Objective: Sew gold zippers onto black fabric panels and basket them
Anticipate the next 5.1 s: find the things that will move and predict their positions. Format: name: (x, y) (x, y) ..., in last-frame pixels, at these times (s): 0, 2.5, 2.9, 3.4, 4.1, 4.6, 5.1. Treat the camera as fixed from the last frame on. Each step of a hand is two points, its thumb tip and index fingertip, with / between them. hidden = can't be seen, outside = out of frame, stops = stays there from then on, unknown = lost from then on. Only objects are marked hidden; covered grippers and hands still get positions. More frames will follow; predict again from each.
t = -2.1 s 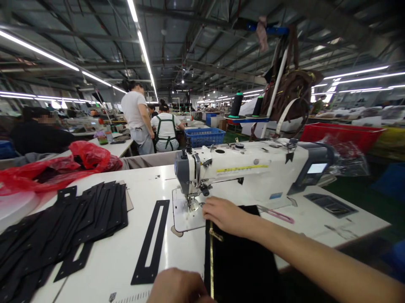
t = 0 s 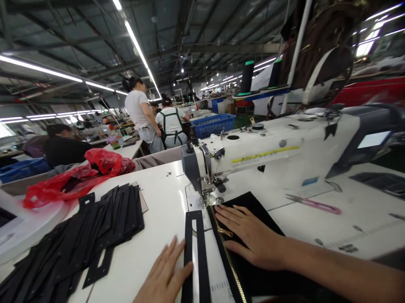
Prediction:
black fabric panel with gold zipper: (253, 252) (256, 222) (259, 233) (255, 237) (257, 241) (260, 237) (254, 234)
black slotted zipper frame strip: (196, 257) hidden (224, 241) (227, 253) (218, 254) (228, 255) (224, 244)
right hand: (225, 247)/(215, 216) (232, 237)/(222, 205) (232, 240)/(213, 214) (230, 244)/(216, 213) (228, 253)/(222, 206) (229, 253)/(220, 211) (232, 240)/(212, 218)

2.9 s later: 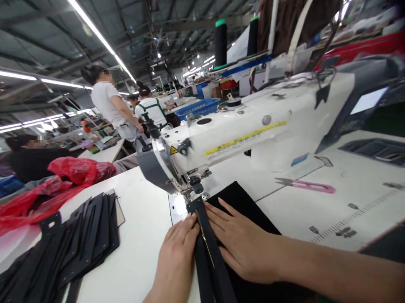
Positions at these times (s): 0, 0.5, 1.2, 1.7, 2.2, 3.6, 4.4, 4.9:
black fabric panel with gold zipper: (247, 236) (242, 242) (245, 243) (249, 238) (241, 238) (226, 210) stops
black slotted zipper frame strip: (209, 251) (213, 264) (202, 268) (215, 267) (210, 253) (203, 226) stops
left hand: (191, 237)/(202, 228) (189, 255)/(203, 229) (209, 285)/(210, 223) outside/(209, 225) (190, 239)/(202, 226) (188, 223)/(196, 213) stops
right hand: (216, 250)/(194, 220) (215, 256)/(197, 218) (212, 271)/(204, 208) (213, 271)/(202, 215) (218, 248)/(193, 225) (215, 232)/(193, 213) (211, 228)/(192, 210) (210, 228)/(189, 210)

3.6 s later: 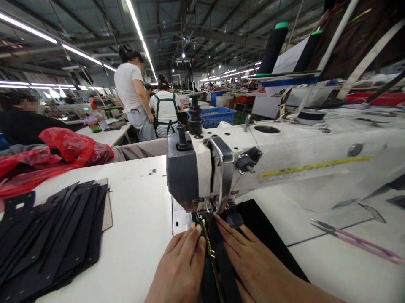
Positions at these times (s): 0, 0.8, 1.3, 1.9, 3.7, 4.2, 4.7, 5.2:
black fabric panel with gold zipper: (253, 248) (257, 253) (257, 250) (260, 255) (258, 246) (251, 241) (249, 248) (247, 249)
left hand: (198, 254)/(208, 240) (200, 250)/(208, 239) (202, 253)/(207, 240) (201, 249)/(208, 237) (201, 240)/(210, 236) (198, 235)/(207, 234) (190, 248)/(206, 233) (194, 247)/(209, 235)

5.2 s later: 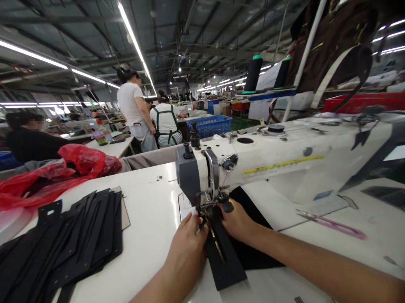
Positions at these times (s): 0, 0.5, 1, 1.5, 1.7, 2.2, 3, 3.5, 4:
black fabric panel with gold zipper: (244, 236) (245, 230) (246, 227) (248, 226) (250, 226) (248, 229) (247, 228) (245, 228) (246, 223)
black slotted zipper frame strip: (220, 248) (219, 245) (218, 243) (221, 244) (221, 243) (219, 243) (217, 240) (216, 240) (216, 233)
left hand: (201, 236)/(212, 226) (205, 254)/(218, 240) (220, 290)/(227, 274) (223, 290)/(229, 273) (224, 285)/(228, 271) (223, 288)/(228, 274) (215, 264)/(216, 251) (216, 264)/(216, 252) (216, 257)/(214, 247)
right hand: (213, 211)/(209, 215) (245, 275)/(228, 267) (239, 278)/(239, 286) (246, 286)/(249, 301) (248, 292)/outside (241, 281)/(226, 272) (238, 259)/(229, 274) (233, 267)/(225, 271) (234, 253)/(227, 263)

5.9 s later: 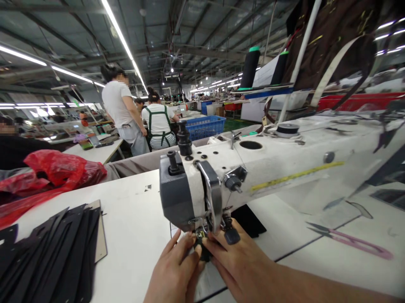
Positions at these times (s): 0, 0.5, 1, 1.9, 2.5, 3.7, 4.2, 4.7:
black fabric panel with gold zipper: (244, 223) (242, 223) (241, 219) (240, 218) (235, 210) (250, 262) (288, 300) outside
black slotted zipper frame strip: (204, 244) (203, 242) (202, 241) (202, 240) (205, 232) (234, 228) (238, 235) (234, 236)
left hand: (198, 258)/(206, 251) (198, 253)/(206, 250) (198, 249)/(206, 250) (197, 245)/(202, 249) (193, 249)/(198, 254) (192, 292)/outside outside/(302, 300) (199, 265)/(205, 254)
right hand: (216, 257)/(203, 251) (216, 251)/(203, 248) (215, 245)/(205, 245) (213, 241)/(203, 241) (219, 238)/(216, 221) unknown

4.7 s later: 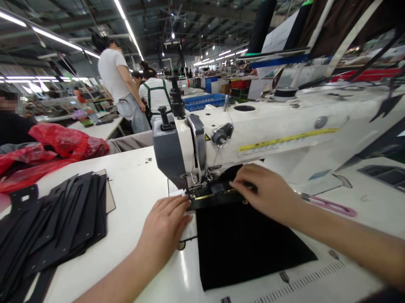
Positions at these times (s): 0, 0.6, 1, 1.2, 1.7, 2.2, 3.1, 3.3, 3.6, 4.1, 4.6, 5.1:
black fabric panel with gold zipper: (247, 237) (242, 244) (238, 235) (238, 232) (237, 228) (235, 227) (228, 238) (225, 241) (221, 283) (230, 277) (212, 261) (238, 246)
black slotted zipper frame strip: (220, 194) (228, 191) (228, 190) (229, 188) (228, 186) (227, 184) (207, 234) (209, 237) (213, 218) (208, 207) (217, 193) (200, 246)
left hand: (189, 214)/(195, 207) (187, 207)/(194, 208) (188, 210)/(195, 208) (189, 211)/(196, 207) (189, 205)/(193, 204) (187, 203)/(192, 206) (187, 233)/(197, 226) (187, 234)/(197, 226) (191, 228)/(201, 217) (211, 228)/(215, 218) (204, 211)/(208, 214) (188, 268)/(202, 265)
right hand: (230, 187)/(232, 189) (202, 219)/(198, 213) (205, 208)/(197, 201) (204, 211)/(198, 204) (203, 207)/(198, 201) (203, 204)/(197, 199) (228, 273)/(214, 261) (232, 289)/(213, 271) (243, 227)/(243, 252) (233, 201)/(239, 223) (200, 293)/(182, 277) unknown

